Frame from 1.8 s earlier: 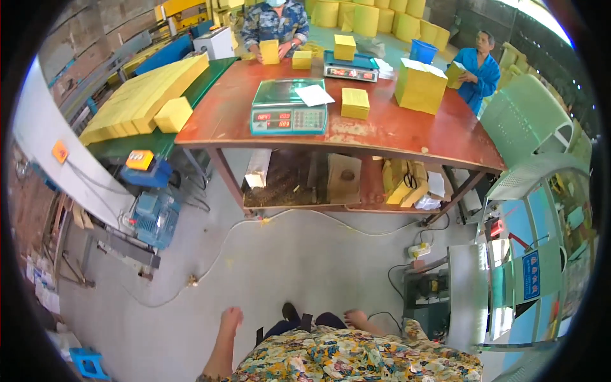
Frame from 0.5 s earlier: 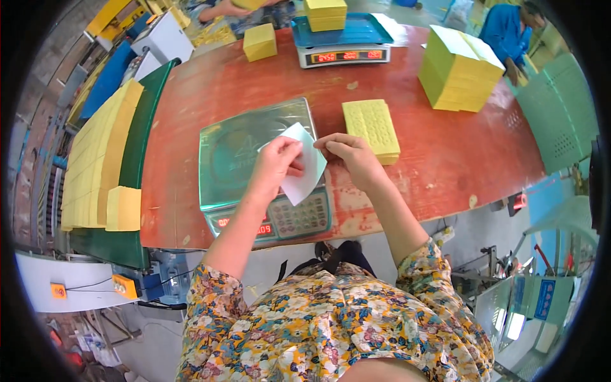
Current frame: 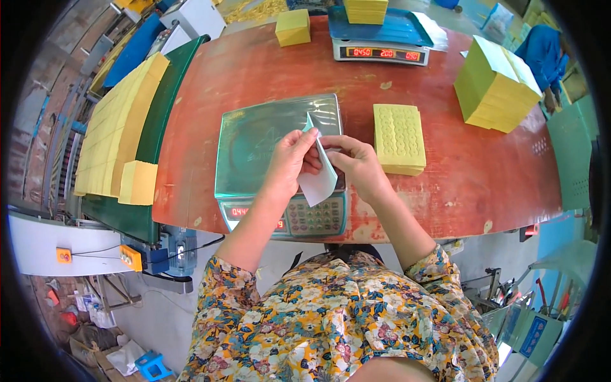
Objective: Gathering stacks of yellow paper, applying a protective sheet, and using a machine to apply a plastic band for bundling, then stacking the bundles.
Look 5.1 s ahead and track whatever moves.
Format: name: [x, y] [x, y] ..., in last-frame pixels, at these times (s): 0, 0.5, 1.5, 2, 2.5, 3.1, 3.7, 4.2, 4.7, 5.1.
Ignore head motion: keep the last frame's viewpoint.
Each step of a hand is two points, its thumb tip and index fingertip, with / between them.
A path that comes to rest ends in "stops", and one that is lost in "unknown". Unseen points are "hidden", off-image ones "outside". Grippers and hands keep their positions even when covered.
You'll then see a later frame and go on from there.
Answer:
tall yellow paper stack: [489, 88] [489, 88] [489, 88] [489, 88] [489, 88] [489, 88] [489, 88] [473, 88] [486, 161] [468, 225]
white paper sheet: [320, 170] [319, 169] [323, 162] [466, 151] [464, 163] [465, 163] [467, 158] [471, 135] [463, 222] [452, 263]
white paper sheet: [316, 170] [316, 171] [331, 140] hidden hidden hidden hidden hidden hidden hidden
white paper sheet: [495, 57] [495, 57] [495, 57] [495, 57] [490, 47] [485, 55] [478, 53] [477, 66] [507, 148] [508, 235]
left hand: [313, 130]/[312, 144] [312, 129]/[309, 144] [302, 128]/[309, 140] [461, 45]/[458, 53] [470, 35]/[467, 37] [473, 44]/[470, 45] [476, 22]/[467, 14] [476, 50]/[466, 48] [509, 124]/[497, 123] [520, 206]/[516, 198]
right hand: [329, 154]/[321, 143] [330, 155]/[321, 144] [353, 154]/[353, 152] [482, 164]/[480, 163] [480, 171]/[480, 168] [481, 171]/[479, 168] [484, 166]/[484, 163] [489, 143]/[487, 139] [478, 224]/[477, 218] [454, 262]/[451, 255]

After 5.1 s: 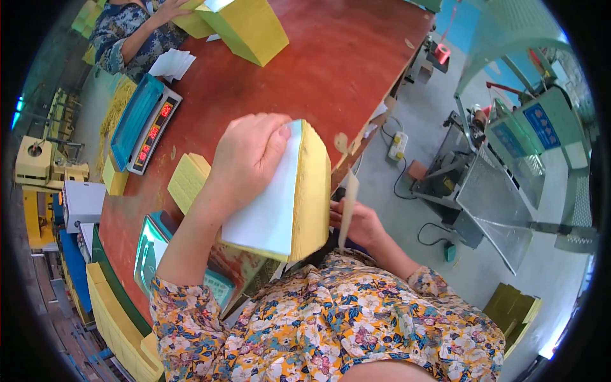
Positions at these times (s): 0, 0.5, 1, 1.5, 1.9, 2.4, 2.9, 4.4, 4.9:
tall yellow paper stack: [291, 191] [272, 167] [292, 156] [294, 156] [295, 154] [293, 156] [294, 155] [298, 153] [374, 195]
white paper sheet: [348, 208] [346, 166] [356, 106] [351, 129] [348, 129] hidden hidden hidden hidden
white paper sheet: [267, 201] [207, 150] [246, 210] hidden hidden hidden hidden hidden hidden
left hand: [285, 131]/[286, 122] [209, 167]/[211, 149] [243, 199]/[242, 185] [229, 199]/[241, 180] [231, 198]/[241, 178] [230, 201]/[242, 179] [233, 196]/[244, 176] [234, 184]/[250, 167] [295, 191]/[319, 173]
right hand: [347, 208]/[338, 205] [363, 168]/[347, 159] [373, 110]/[356, 110] [360, 129]/[347, 124] [359, 129]/[341, 118] [353, 127]/[341, 121] [346, 124]/[337, 121] [342, 107]/[334, 109] [427, 176]/[416, 168]

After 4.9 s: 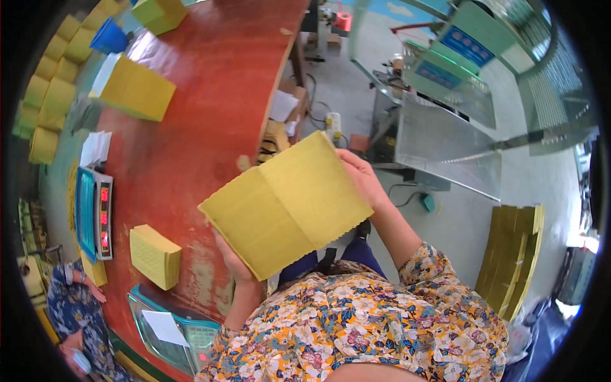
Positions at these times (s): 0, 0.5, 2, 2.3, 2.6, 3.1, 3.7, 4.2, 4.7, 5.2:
tall yellow paper stack: [286, 204] [457, 195] [484, 136] [472, 132] [467, 133] [495, 135] [481, 130] [477, 151] [471, 153] [479, 120]
left hand: [213, 231]/[230, 204] [428, 177]/[434, 173] [453, 138]/[449, 132] [452, 132]/[450, 125] [450, 133]/[446, 127] [464, 129]/[456, 120] [454, 120]/[450, 115] [456, 130]/[447, 140] [442, 135]/[443, 137] [454, 102]/[455, 104]
right hand: [337, 160]/[323, 157] [482, 191]/[476, 186] [510, 159]/[508, 155] [528, 134]/[536, 114] [502, 116]/[509, 90] [489, 129]/[493, 109] [498, 158]/[497, 148] [500, 155]/[492, 159] [497, 157]/[489, 155] [505, 128]/[493, 119]

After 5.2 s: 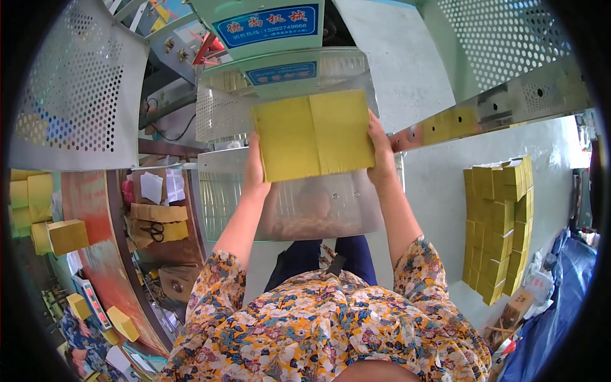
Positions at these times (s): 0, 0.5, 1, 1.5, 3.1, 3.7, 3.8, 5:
tall yellow paper stack: [314, 135] [317, 127] [323, 124] [315, 125] [296, 205] [442, 301] [448, 302] [525, 224]
left hand: [253, 135]/[273, 126] [264, 134]/[273, 123] [267, 133]/[280, 124] [272, 138]/[278, 127] [239, 188]/[250, 185] [429, 255]/[425, 255] [440, 259]/[435, 258] [517, 210]/[513, 204]
right hand: [373, 125]/[358, 111] [370, 118]/[360, 106] [371, 123]/[362, 108] [354, 117]/[362, 106] [336, 177]/[333, 175] [433, 287]/[428, 281] [437, 291]/[432, 284] [512, 236]/[508, 232]

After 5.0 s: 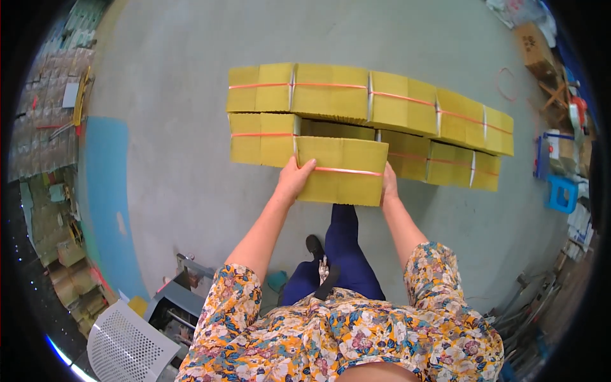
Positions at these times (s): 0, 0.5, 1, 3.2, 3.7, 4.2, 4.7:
tall yellow paper stack: [341, 171] [337, 141] [354, 134] hidden hidden hidden hidden
left hand: [313, 162]/[307, 154] [318, 158]/[300, 145] [327, 225]/[322, 216] outside [248, 371]/[233, 369] [247, 371]/[234, 368] [267, 369]/[256, 366]
right hand: [380, 158]/[372, 157] [374, 146]/[369, 145] [391, 187]/[392, 187] [299, 317]/[299, 315] [246, 305]/[239, 295] [240, 298]/[239, 298] [299, 311]/[300, 310]

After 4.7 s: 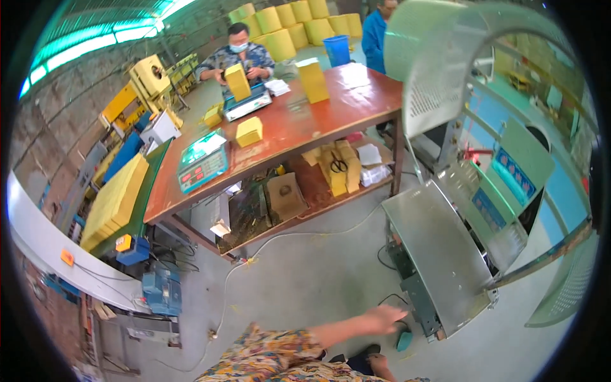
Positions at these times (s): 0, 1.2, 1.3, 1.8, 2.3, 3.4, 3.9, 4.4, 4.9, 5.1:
left hand: [385, 327]/[398, 310] [156, 273]/[149, 271] [139, 256]/[130, 253] [127, 250]/[120, 243] stops
right hand: [371, 356]/[369, 354] [253, 261]/[255, 262] [224, 248]/[225, 250] [142, 235]/[141, 235] [126, 247]/[120, 243] [128, 248]/[121, 241] [141, 247]/[135, 242] [155, 269]/[151, 265] [151, 276]/[148, 271] [152, 276]/[149, 272]

